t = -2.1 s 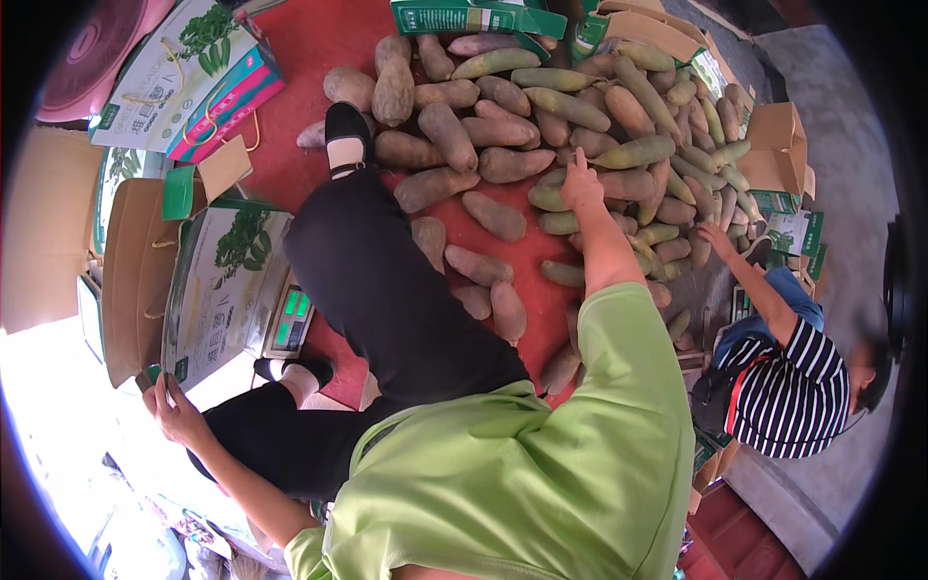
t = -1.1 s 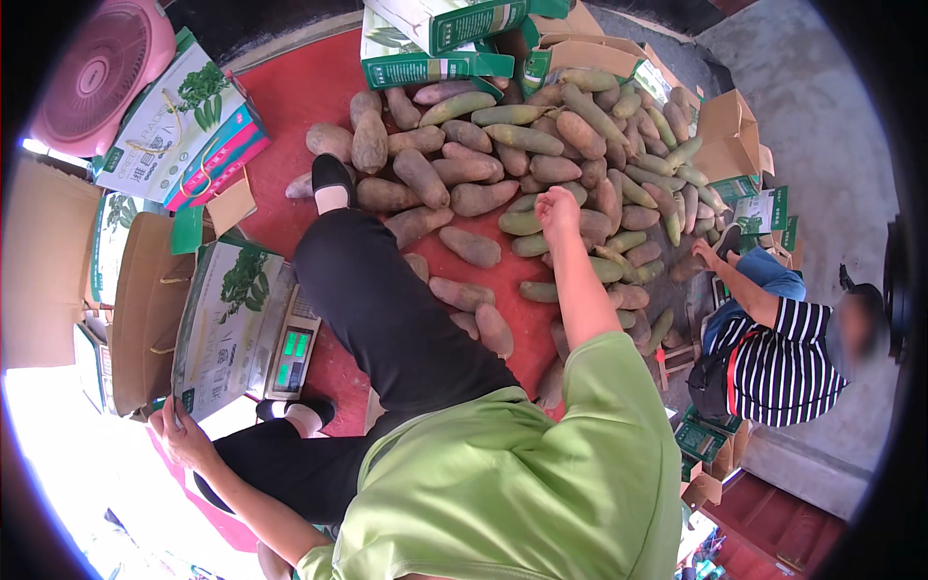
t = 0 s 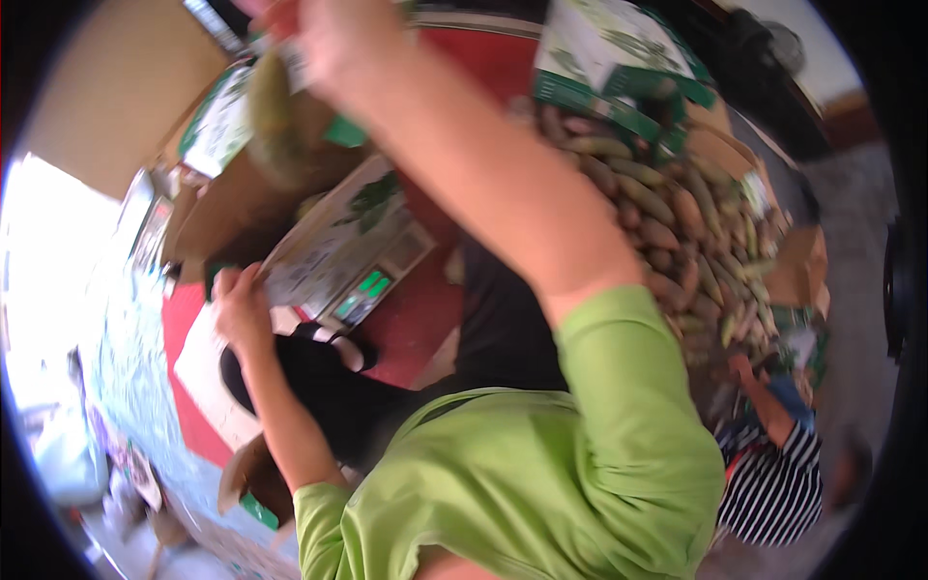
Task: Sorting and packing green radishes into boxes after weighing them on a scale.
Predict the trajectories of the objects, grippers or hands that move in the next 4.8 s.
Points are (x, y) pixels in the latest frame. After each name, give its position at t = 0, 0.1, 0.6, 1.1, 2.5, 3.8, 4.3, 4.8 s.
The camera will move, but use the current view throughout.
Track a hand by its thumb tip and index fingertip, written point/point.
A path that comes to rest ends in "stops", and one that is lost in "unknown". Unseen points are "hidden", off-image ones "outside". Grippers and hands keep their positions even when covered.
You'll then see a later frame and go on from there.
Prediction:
long green radish: (273, 116) (288, 158) hidden hidden hidden hidden hidden hidden
left hand: (257, 279)/(256, 267) (256, 272)/(255, 260) (246, 273)/(241, 266) (239, 276)/(232, 272) (237, 279)/(233, 272) (259, 272)/(259, 262) (246, 271)/(242, 263) (242, 273)/(237, 266)
right hand: outside (266, 30)/(276, 15) (441, 99)/(430, 91) (585, 314)/(584, 313) (631, 266)/(647, 261) (518, 151)/(516, 137) (577, 314)/(578, 313) (580, 320)/(581, 319)

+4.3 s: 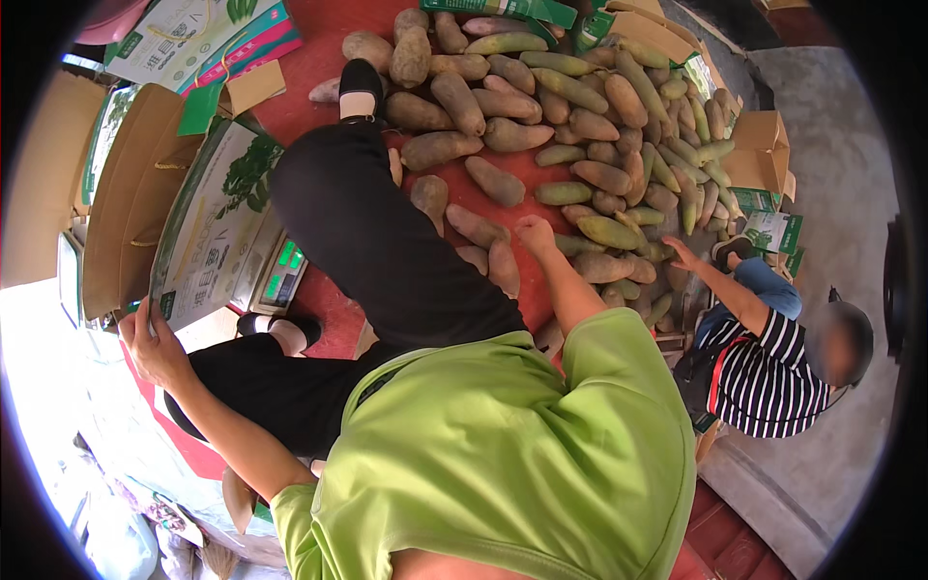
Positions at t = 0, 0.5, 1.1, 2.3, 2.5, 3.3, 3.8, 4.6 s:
thick yellow-green radish: (609, 232) (609, 232) (614, 235) (545, 143) (446, 44) (158, 241) stops
right hand: (516, 226)/(518, 224) (522, 230)/(523, 228) (573, 222)/(575, 208) (550, 138)/(560, 122) (478, 37)/(487, 9) (179, 106)/(178, 75) (488, 217)/(488, 212) (502, 216)/(501, 211)

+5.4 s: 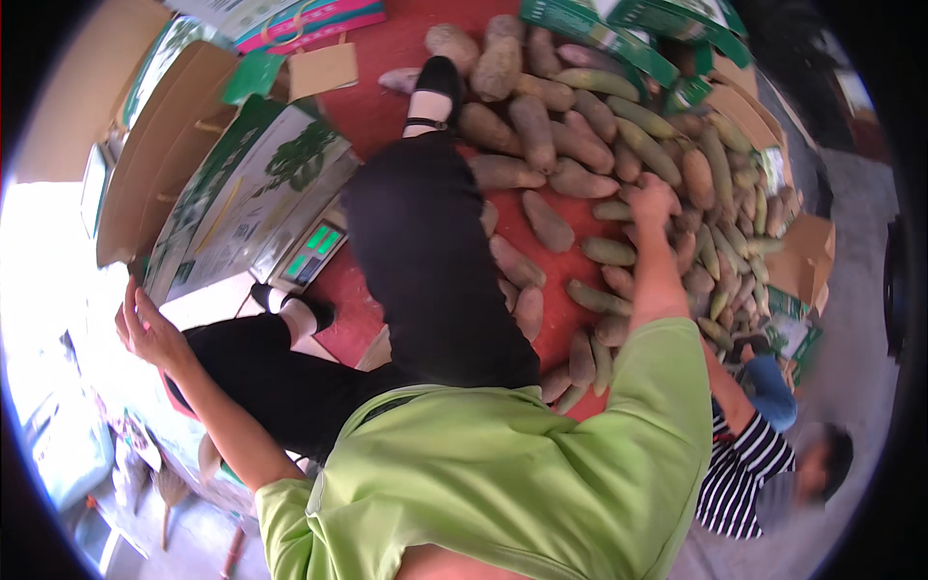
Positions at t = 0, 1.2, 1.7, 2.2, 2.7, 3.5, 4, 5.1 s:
long dark green radish: hidden (620, 196) (586, 173) (225, 64) (188, 185) hidden hidden hidden
left hand: (137, 290)/(131, 280) (121, 289)/(125, 281) (152, 287)/(155, 276) (170, 293)/(172, 285) (138, 293)/(136, 285) (127, 289)/(125, 282) (129, 285)/(129, 276) (134, 277)/(129, 269)
right hand: (638, 189)/(648, 178) (601, 215)/(606, 218) (588, 216)/(593, 203) (318, 79)/(292, 11) (263, 51)/(268, 18) outside (389, 0)/outside (330, 22)/(331, 3)

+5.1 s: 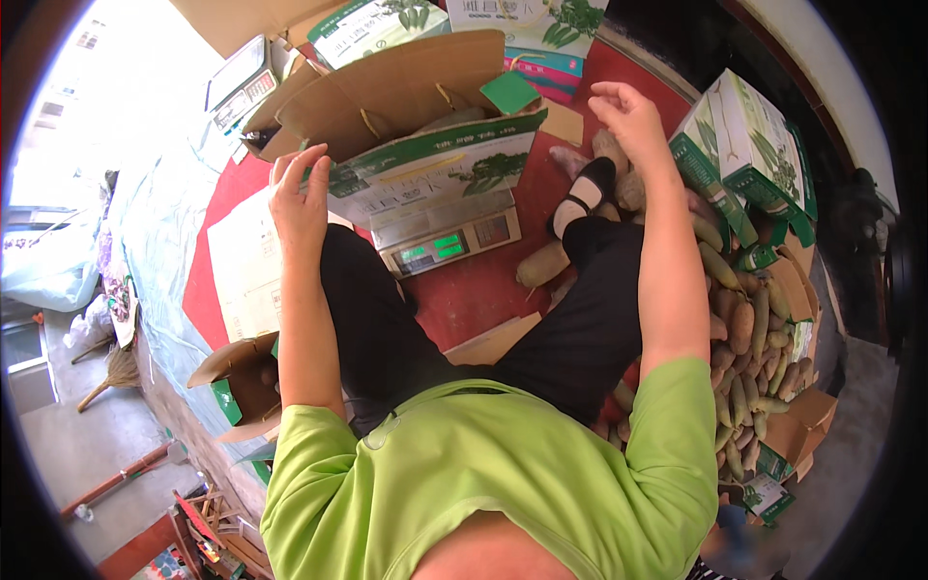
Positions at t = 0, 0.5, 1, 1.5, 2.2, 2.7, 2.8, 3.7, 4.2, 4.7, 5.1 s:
white and green radish gift box: (413, 138) (402, 143) (360, 153) (236, 261) (244, 309) (232, 325) stops
white and green radish gift box: (754, 152) (754, 152) (754, 152) (754, 152) (754, 152) (754, 152) (754, 152) (761, 145) stops
left hand: (325, 158)/(321, 148) (310, 117)/(291, 93) (281, 142)/(277, 136) (176, 273)/(175, 277) (187, 288)/(184, 278) (345, 207)/(351, 183) (364, 204)/(371, 180) (364, 185)/(364, 176) (373, 180)/(373, 171) (365, 177)/(366, 170) (351, 177)/(352, 172)
right hand: (594, 102)/(593, 88) (528, 135)/(523, 115) (480, 125)/(482, 119) (281, 252)/(280, 249) (312, 190)/(314, 182) (646, 169)/(644, 170) (664, 198)/(661, 201) (737, 177)/(759, 187) (679, 106)/(692, 99) (774, 206)/(781, 205) (763, 213)/(772, 215)

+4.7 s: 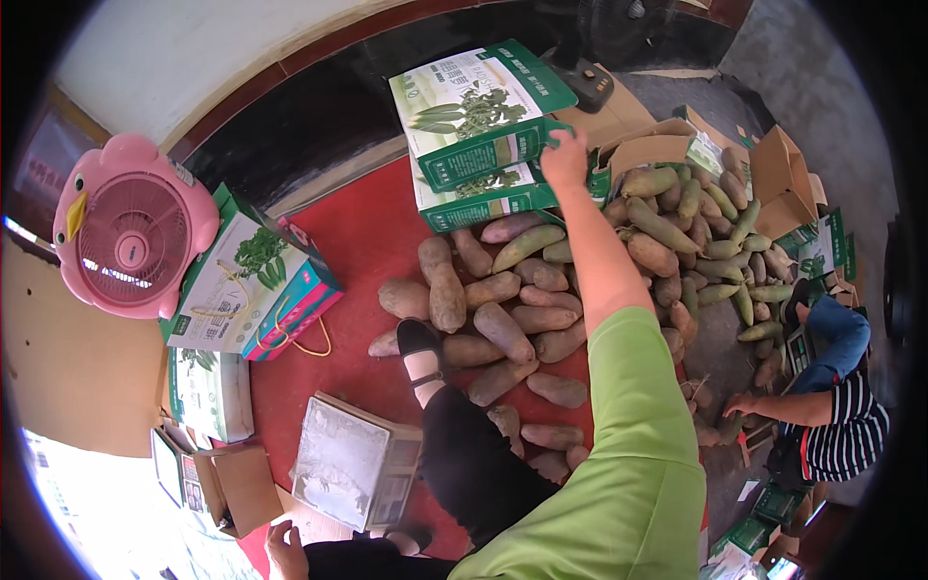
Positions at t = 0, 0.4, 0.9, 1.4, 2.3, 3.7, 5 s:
white and green radish gift box: (478, 110) (482, 109) (480, 151) (473, 161) (477, 193) (298, 514) (297, 494)
left hand: (294, 532)/(290, 526) (289, 535)/(287, 530) (288, 534)/(285, 530) (287, 544)/(282, 539) (287, 559)/(281, 553) (297, 567)/(294, 564) (290, 555)/(271, 544)
right hand: (548, 148)/(552, 135) (551, 160)/(560, 145) (525, 259)/(528, 232) (571, 180)/(564, 190) (523, 189)/(522, 184) (307, 478)/(302, 474) (578, 452)/(578, 448)

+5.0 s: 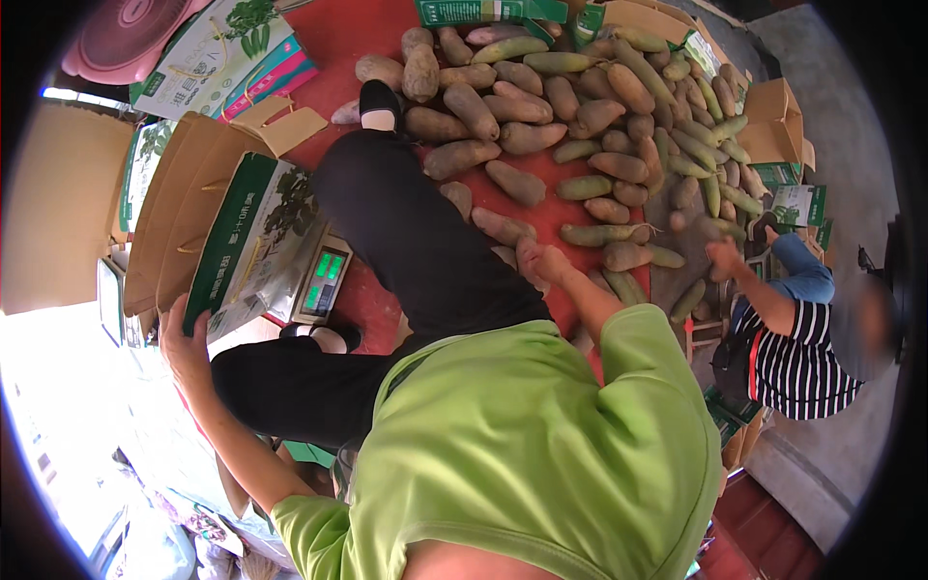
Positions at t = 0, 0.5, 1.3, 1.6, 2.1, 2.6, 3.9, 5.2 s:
white and green radish gift box: (225, 225) (217, 235) (221, 236) (221, 235) (220, 234) (213, 232) (216, 243) (210, 253)
slender green radish with root tail: (597, 233) (597, 233) (597, 233) (597, 233) (597, 233) (597, 233) (595, 239) (527, 141)
left hand: (201, 314)/(183, 298) (205, 299)/(197, 302) (198, 308)/(186, 305) (195, 306)/(186, 305) (188, 307)/(181, 302) (183, 307)/(174, 305) (180, 317)/(170, 313) (201, 315)/(195, 303)
right hand: (530, 260)/(530, 259) (548, 257)/(549, 257) (525, 256)/(538, 238) (525, 253)/(539, 240) (547, 286)/(556, 272) (595, 306)/(599, 301) (620, 231)/(625, 236) (548, 135)/(549, 107)

